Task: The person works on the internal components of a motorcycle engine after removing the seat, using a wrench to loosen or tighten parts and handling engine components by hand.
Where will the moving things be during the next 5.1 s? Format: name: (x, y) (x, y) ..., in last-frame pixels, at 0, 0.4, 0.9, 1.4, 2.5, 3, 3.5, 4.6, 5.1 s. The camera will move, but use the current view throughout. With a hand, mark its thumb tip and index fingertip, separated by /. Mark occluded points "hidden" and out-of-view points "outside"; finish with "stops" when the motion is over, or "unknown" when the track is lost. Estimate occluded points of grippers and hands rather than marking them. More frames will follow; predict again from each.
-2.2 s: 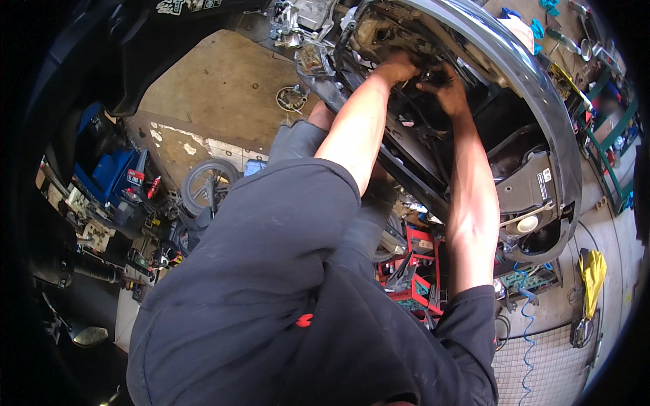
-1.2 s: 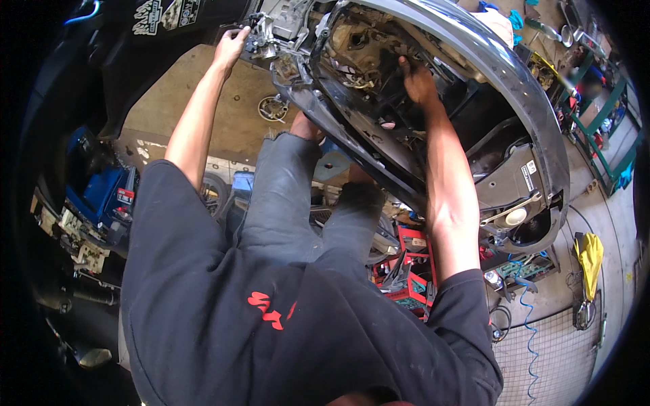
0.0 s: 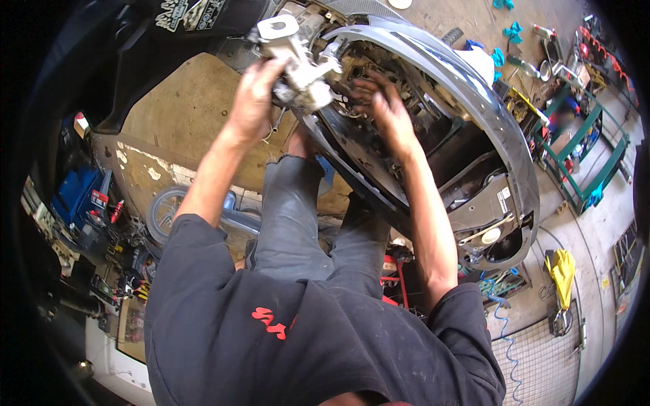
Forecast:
silver metal throttle body: (295, 65) (374, 88) (382, 114) (396, 109) (483, 198) (478, 191) (473, 194) (430, 131) (388, 100)
left hand: (281, 57)/(294, 57) (377, 99)/(364, 90) (363, 77)/(387, 83) (402, 106)/(398, 80) (334, 116)/(330, 109) (343, 123)/(340, 120) (345, 128)/(341, 127) (321, 99)/(335, 82) (329, 114)/(336, 103)
right hand: (370, 102)/(369, 73) (408, 105)/(383, 91) (434, 109)/(382, 131) (410, 136)/(413, 101) (501, 230)/(479, 174) (489, 217)/(481, 161) (483, 221)/(479, 165) (451, 158)/(445, 136) (387, 114)/(414, 105)

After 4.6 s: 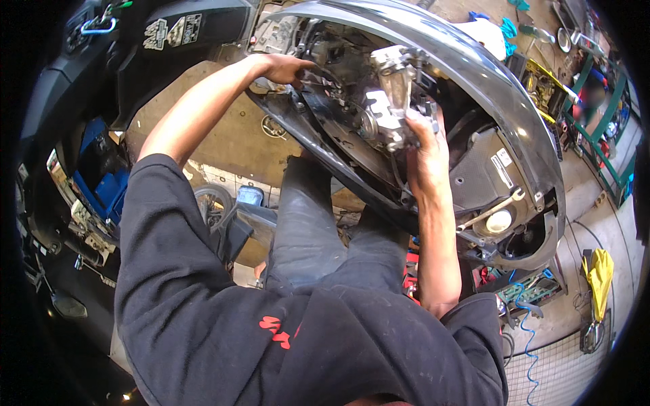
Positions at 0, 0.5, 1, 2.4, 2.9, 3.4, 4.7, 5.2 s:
silver metal throttle body: (398, 95) (365, 76) (344, 80) (357, 74) (355, 71) stops
left hand: (301, 85)/(315, 69) (311, 98)/(321, 88) (313, 98)/(313, 90) (331, 81)/(329, 74) (328, 79)/(323, 67) (325, 81)/(322, 67) (337, 107)/(335, 84) (322, 101)/(327, 85)
right hand: (410, 116)/(417, 98) (359, 88)/(395, 78) (342, 63)/(358, 70) (373, 72)/(367, 68) (367, 70)/(364, 67) (361, 70)/(361, 67) (373, 65)/(368, 63) (367, 67)/(363, 63)

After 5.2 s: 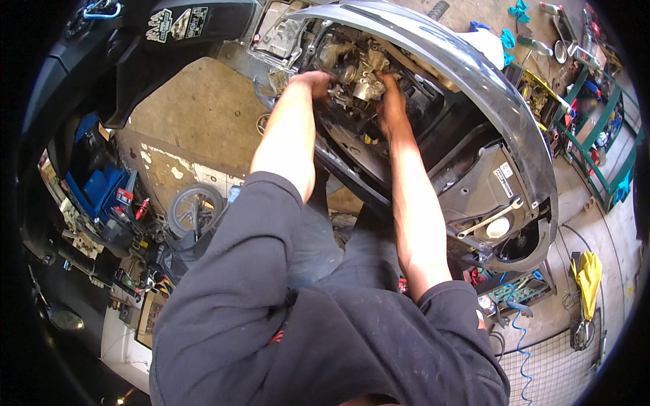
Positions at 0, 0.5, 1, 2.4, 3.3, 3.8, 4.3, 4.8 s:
silver metal throttle body: (366, 73) (363, 69) (366, 72) (378, 79) (359, 76) (369, 71) (358, 76) (365, 78)
left hand: (330, 103)/(334, 88) (305, 74)/(314, 74) (343, 100)/(341, 95) (328, 96)/(338, 88) (333, 71)/(336, 54) (327, 91)/(326, 81) (322, 90)/(320, 86) (332, 97)/(332, 88)
right hand: (381, 75)/(375, 70) (376, 71)/(373, 67) (376, 73)/(373, 70) (395, 75)/(387, 73) (360, 90)/(382, 67) (375, 82)/(399, 66) (370, 81)/(388, 72) (383, 87)/(384, 77)

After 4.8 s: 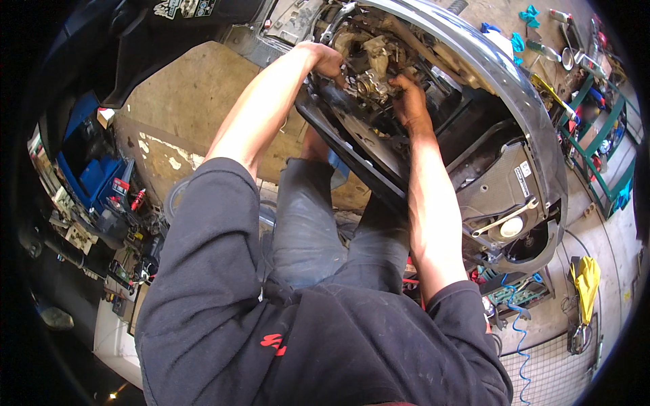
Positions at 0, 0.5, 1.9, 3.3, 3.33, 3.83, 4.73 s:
left hand: (339, 87)/(338, 78) (346, 88)/(334, 79) (344, 90)/(332, 77) (346, 87)/(328, 75) (346, 86)/(328, 75) (349, 82)/(335, 74) (353, 94)/(332, 74)
right hand: (393, 79)/(393, 69) (390, 85)/(387, 68) (385, 87)/(386, 65) (387, 90)/(388, 67) (386, 90)/(388, 66) (384, 95)/(388, 67) (390, 89)/(395, 64)

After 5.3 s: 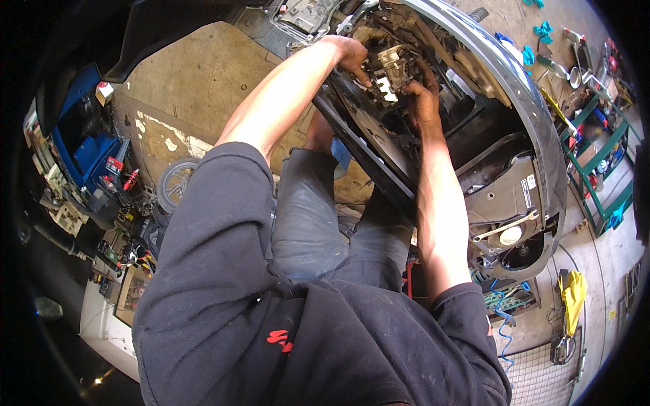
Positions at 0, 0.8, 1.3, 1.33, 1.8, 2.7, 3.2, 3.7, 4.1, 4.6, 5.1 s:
silver metal throttle body: (391, 71) (385, 71) (385, 70) (386, 69) (377, 71) (382, 61) (380, 63) stops
left hand: (368, 89)/(349, 66) (364, 90)/(349, 64) (366, 89)/(351, 66) (365, 88)/(351, 65) (348, 67)/(349, 65) (356, 66)/(351, 56) (356, 70)/(349, 58) (348, 75)/(359, 55) (351, 73)/(357, 52) stops
right hand: (407, 87)/(414, 59) (402, 84)/(405, 61) (403, 82)/(406, 59) (403, 81)/(406, 59) (391, 80)/(401, 63) (376, 75)/(408, 57) (374, 76)/(406, 61) (374, 63)/(399, 54) (375, 59)/(396, 58) stops

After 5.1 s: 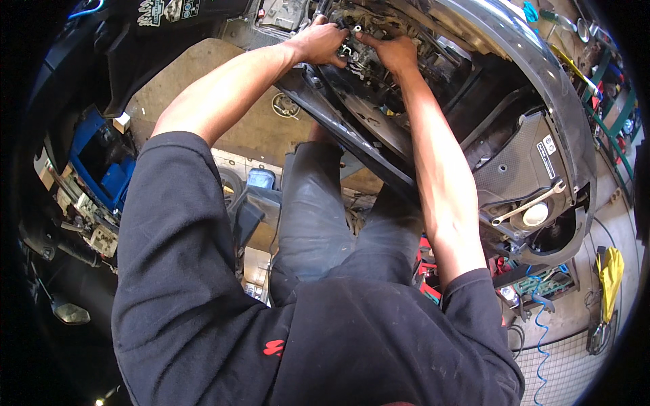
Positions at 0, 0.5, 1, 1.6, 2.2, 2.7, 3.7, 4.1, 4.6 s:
silver metal throttle body: (361, 48) (359, 47) (361, 46) (373, 38) (375, 36) (373, 37) (365, 27) (369, 32) (364, 28)
left hand: (338, 62)/(340, 35) (339, 60)/(340, 35) (342, 59)/(343, 34) (354, 42)/(353, 29) (356, 42)/(351, 29) (346, 46)/(349, 31) (339, 59)/(344, 50) (356, 45)/(374, 37) (352, 37)/(371, 30)
right hand: (356, 37)/(380, 38) (357, 35)/(382, 37) (363, 37)/(385, 33) (356, 59)/(364, 63) (355, 50)/(375, 61) (355, 50)/(376, 64) (360, 49)/(357, 38) (366, 49)/(360, 38) (369, 57)/(372, 47)

